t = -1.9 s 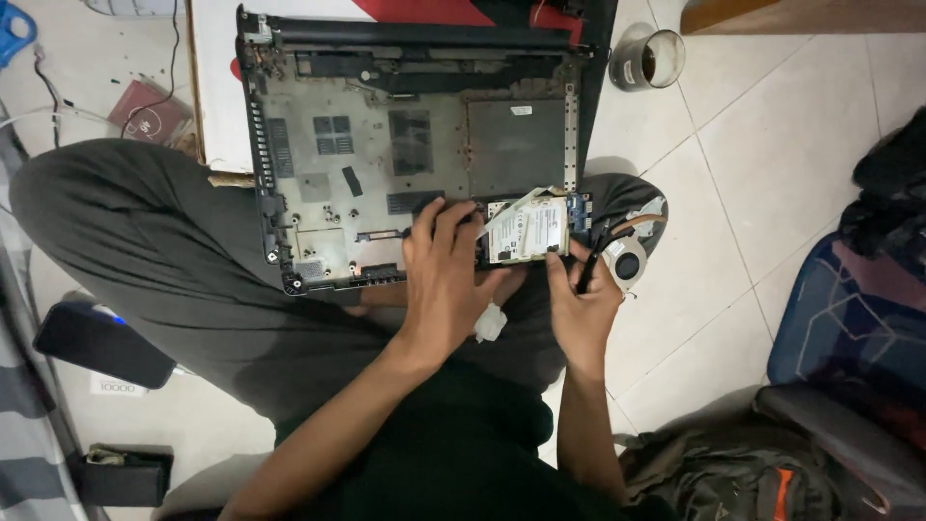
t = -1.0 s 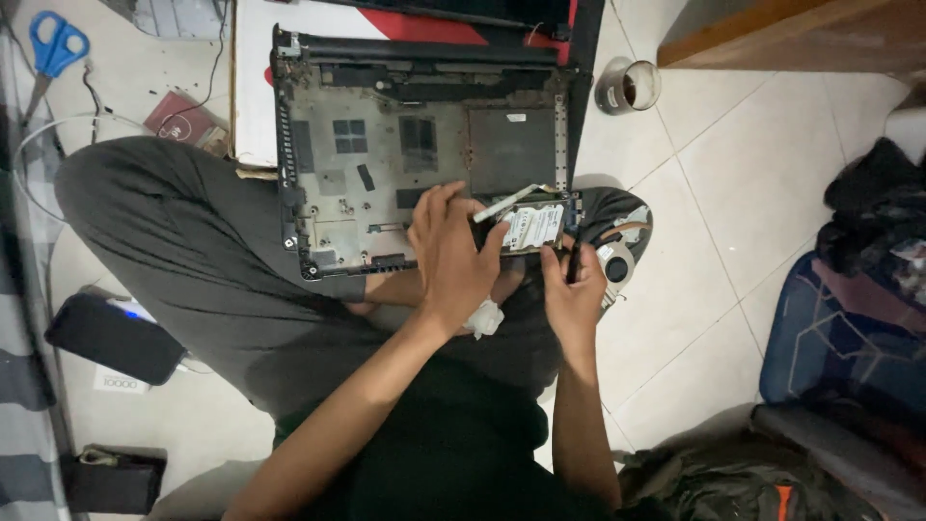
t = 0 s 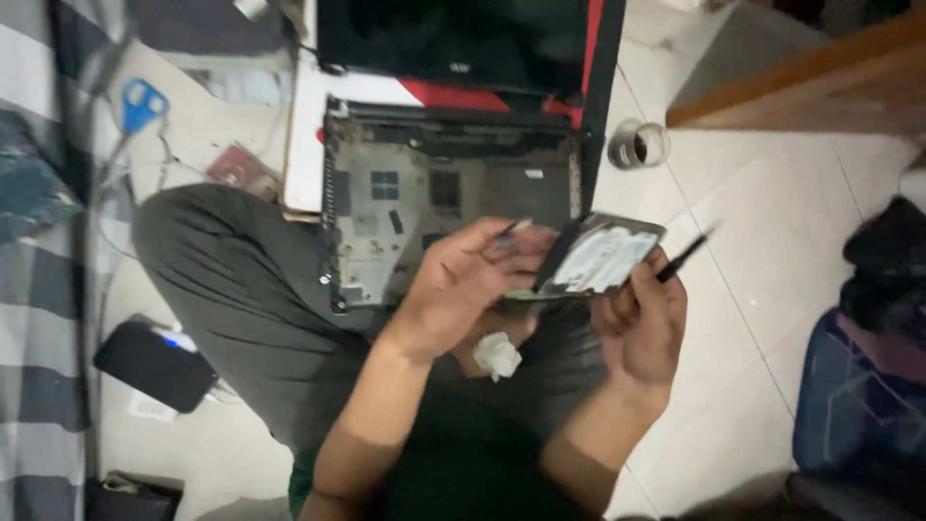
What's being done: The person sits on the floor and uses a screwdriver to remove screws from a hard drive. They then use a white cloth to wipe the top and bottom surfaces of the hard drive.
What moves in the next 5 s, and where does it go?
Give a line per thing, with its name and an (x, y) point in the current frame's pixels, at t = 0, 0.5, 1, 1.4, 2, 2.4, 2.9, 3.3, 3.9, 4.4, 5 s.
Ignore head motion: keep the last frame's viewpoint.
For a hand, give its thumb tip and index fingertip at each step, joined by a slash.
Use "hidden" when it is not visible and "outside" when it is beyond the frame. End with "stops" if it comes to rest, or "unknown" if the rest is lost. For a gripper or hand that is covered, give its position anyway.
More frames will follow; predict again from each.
hard drive with blue underside: (599, 258) (520, 316) (526, 307) (533, 324) (523, 325) (482, 270) (498, 288) (510, 296) (516, 298) (513, 299) (488, 277)
black precision screwdriver: (677, 262) (621, 339) (501, 417) (638, 413) (639, 402) (579, 334) (671, 368) (654, 363) (645, 361) (644, 360) (620, 348)
left hand: (509, 284)/(518, 227) (467, 341)/(485, 318) (396, 321)/(490, 211) (467, 359)/(493, 238) (473, 372)/(484, 234) (478, 265)/(482, 197) (493, 292)/(500, 207) (506, 304)/(519, 225) (508, 315)/(522, 232) (508, 318)/(521, 236) (495, 290)/(502, 218)
right hand: (639, 265)/(634, 270) (559, 348)/(559, 324) (464, 380)/(476, 361) (565, 396)/(613, 344) (555, 398)/(597, 340) (559, 336)/(591, 282) (670, 397)/(680, 358) (640, 366)/(630, 324) (630, 363)/(619, 325) (632, 360)/(618, 323) (565, 300)/(556, 297)

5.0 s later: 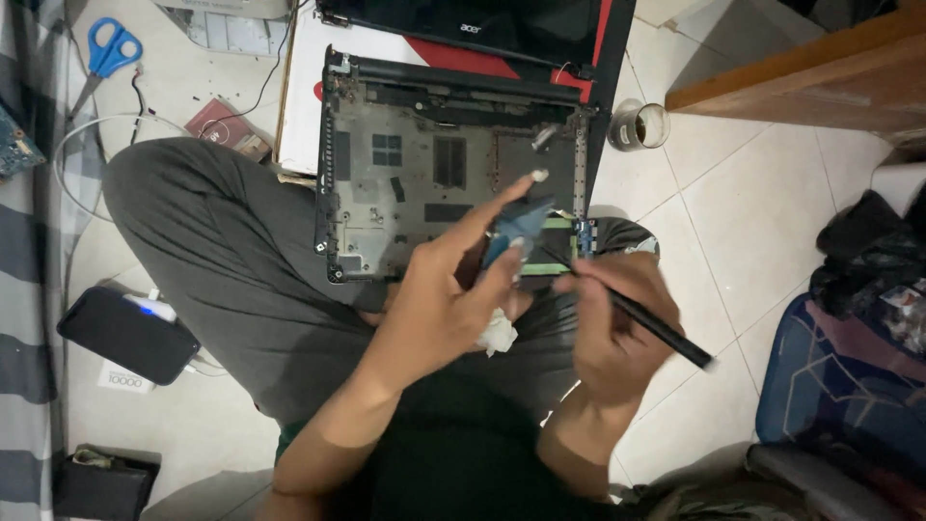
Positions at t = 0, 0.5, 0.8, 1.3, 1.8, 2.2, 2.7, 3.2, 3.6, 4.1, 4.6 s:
hard drive with blue underside: (512, 242) (456, 255) (461, 255) (472, 259) (466, 252) (458, 262) (493, 293) (477, 267) stops
black precision screwdriver: (644, 317) (536, 268) (547, 258) (552, 268) (534, 274) (536, 273) (528, 275) (570, 299) stops
left hand: (521, 255)/(529, 181) (458, 248)/(454, 202) (464, 253)/(458, 200) (476, 265)/(473, 229) (466, 257)/(468, 222) (465, 262)/(463, 213) (512, 292)/(519, 272) (488, 265)/(484, 229) (491, 271)/(490, 230) stops
right hand: (586, 269)/(579, 265) (532, 240)/(499, 244) (526, 251)/(552, 259) (542, 258)/(532, 276) (544, 282)/(525, 263) (531, 283)/(525, 265) (525, 290)/(529, 303) (571, 307)/(553, 288) (564, 306)/(549, 288) stops

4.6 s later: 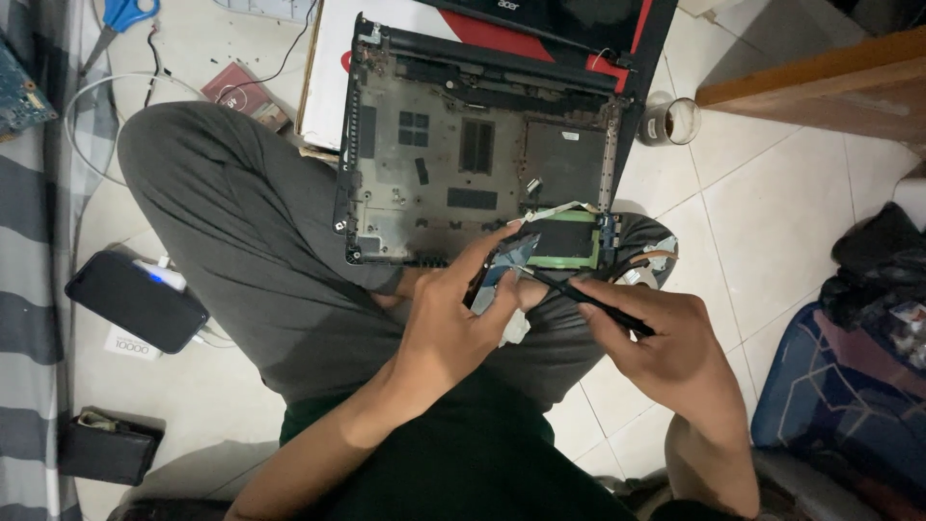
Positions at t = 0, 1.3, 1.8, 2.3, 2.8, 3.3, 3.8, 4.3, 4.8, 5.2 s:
hard drive with blue underside: (501, 266) (470, 284) (498, 282) (500, 280) (490, 278) (474, 275) (471, 280) (470, 290) (469, 285) (479, 293)
black precision screwdriver: (586, 300) hidden hidden (580, 304) (563, 307) (551, 305) (540, 317) (546, 327) (536, 315) (546, 321)
left hand: (515, 277)/(521, 222) (482, 278)/(484, 220) (508, 277)/(511, 213) (505, 289)/(518, 238) (500, 287)/(506, 240) (486, 273)/(494, 227) (488, 278)/(498, 240) (481, 296)/(487, 259) (482, 292)/(481, 251) (485, 296)/(492, 258)
right hand: (583, 310)/(571, 288) (563, 254)/(566, 256) (561, 269)/(586, 287) (572, 297)/(554, 293) (550, 309)/(543, 294) (538, 307)/(524, 297) (530, 322)/(533, 304) (538, 336)/(526, 304) (534, 327)/(525, 298) (540, 343)/(544, 305)

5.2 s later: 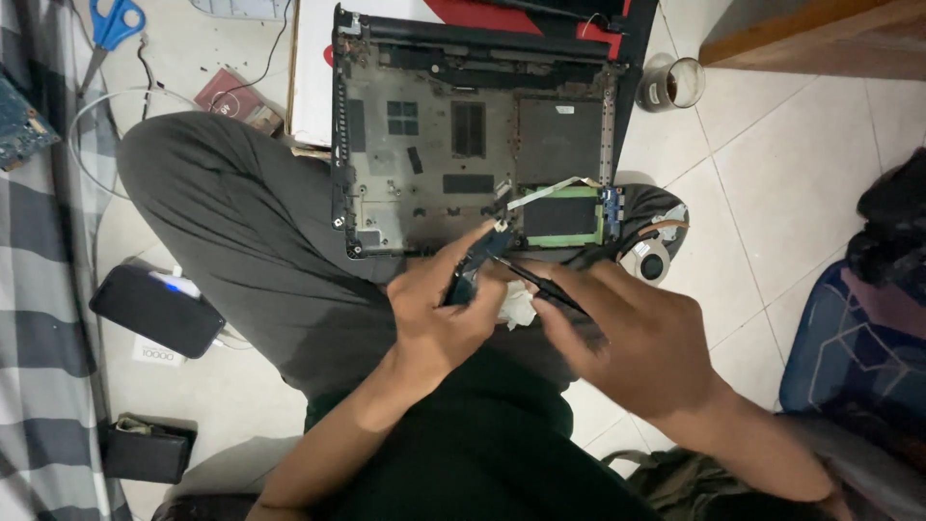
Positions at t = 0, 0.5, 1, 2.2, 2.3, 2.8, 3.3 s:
hard drive with blue underside: (476, 263) (478, 269) (473, 274) (472, 280) (472, 288) (502, 334) (487, 325)
black precision screwdriver: (546, 287) (548, 298) (549, 301) (550, 304) (565, 301) (546, 265) (533, 260)
left hand: (483, 267)/(485, 227) (488, 268)/(489, 235) (485, 271)/(485, 238) (484, 279)/(478, 245) (480, 278)/(483, 271) (514, 324)/(513, 329) (494, 318)/(511, 282)
right hand: (542, 308)/(543, 270) (550, 309)/(545, 288) (550, 313)/(541, 291) (546, 317)/(544, 291) (550, 294)/(546, 274) (554, 263)/(546, 254) (548, 242)/(550, 221)

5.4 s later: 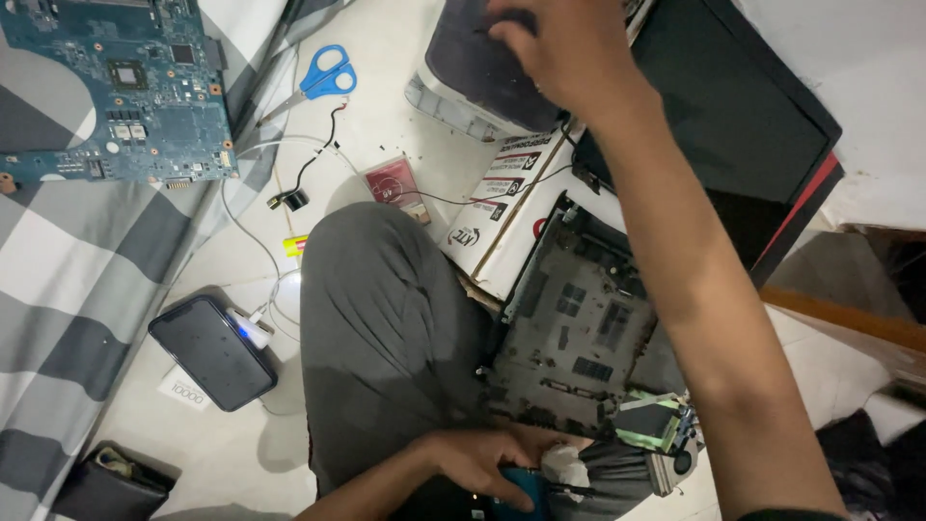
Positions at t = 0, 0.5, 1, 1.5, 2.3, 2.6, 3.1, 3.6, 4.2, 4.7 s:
hard drive with blue underside: (518, 493) (521, 504) outside outside outside outside outside (615, 517) (595, 471) outside
black precision screwdriver: (558, 486) (561, 485) outside outside outside (688, 501) outside outside (688, 466) outside
left hand: (529, 494)/(570, 485) (523, 505)/(545, 500) outside outside outside outside outside (639, 518)/(645, 476) (619, 466)/(620, 424) outside/(675, 485)
right hand: (496, 25)/(495, 11) (531, 62)/(532, 82) outside outside outside/(751, 513) (659, 512)/(683, 501) (739, 514)/(747, 490) (725, 520)/(728, 508) (688, 490)/(693, 478) outside

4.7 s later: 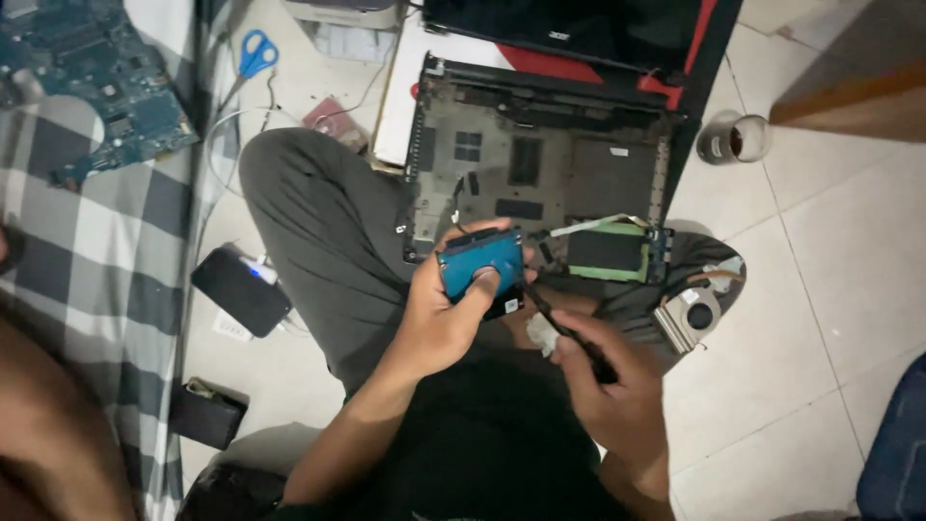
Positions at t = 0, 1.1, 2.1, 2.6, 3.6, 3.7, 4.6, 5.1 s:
hard drive with blue underside: (482, 269) (507, 272) (499, 281) (499, 273) (513, 279) (514, 280) (509, 281) (506, 279)
left hand: (498, 270)/(507, 227) (507, 283)/(528, 242) (509, 290)/(519, 251) (505, 280)/(518, 238) (527, 291)/(539, 248) (527, 288)/(540, 247) (523, 288)/(534, 245) (518, 286)/(524, 243)
right hand: (564, 342)/(556, 316) (563, 333)/(543, 309) (558, 334)/(548, 318) (561, 327)/(553, 293) (578, 335)/(581, 339) (571, 342)/(579, 327) (576, 342)/(580, 323) (571, 330)/(576, 330)

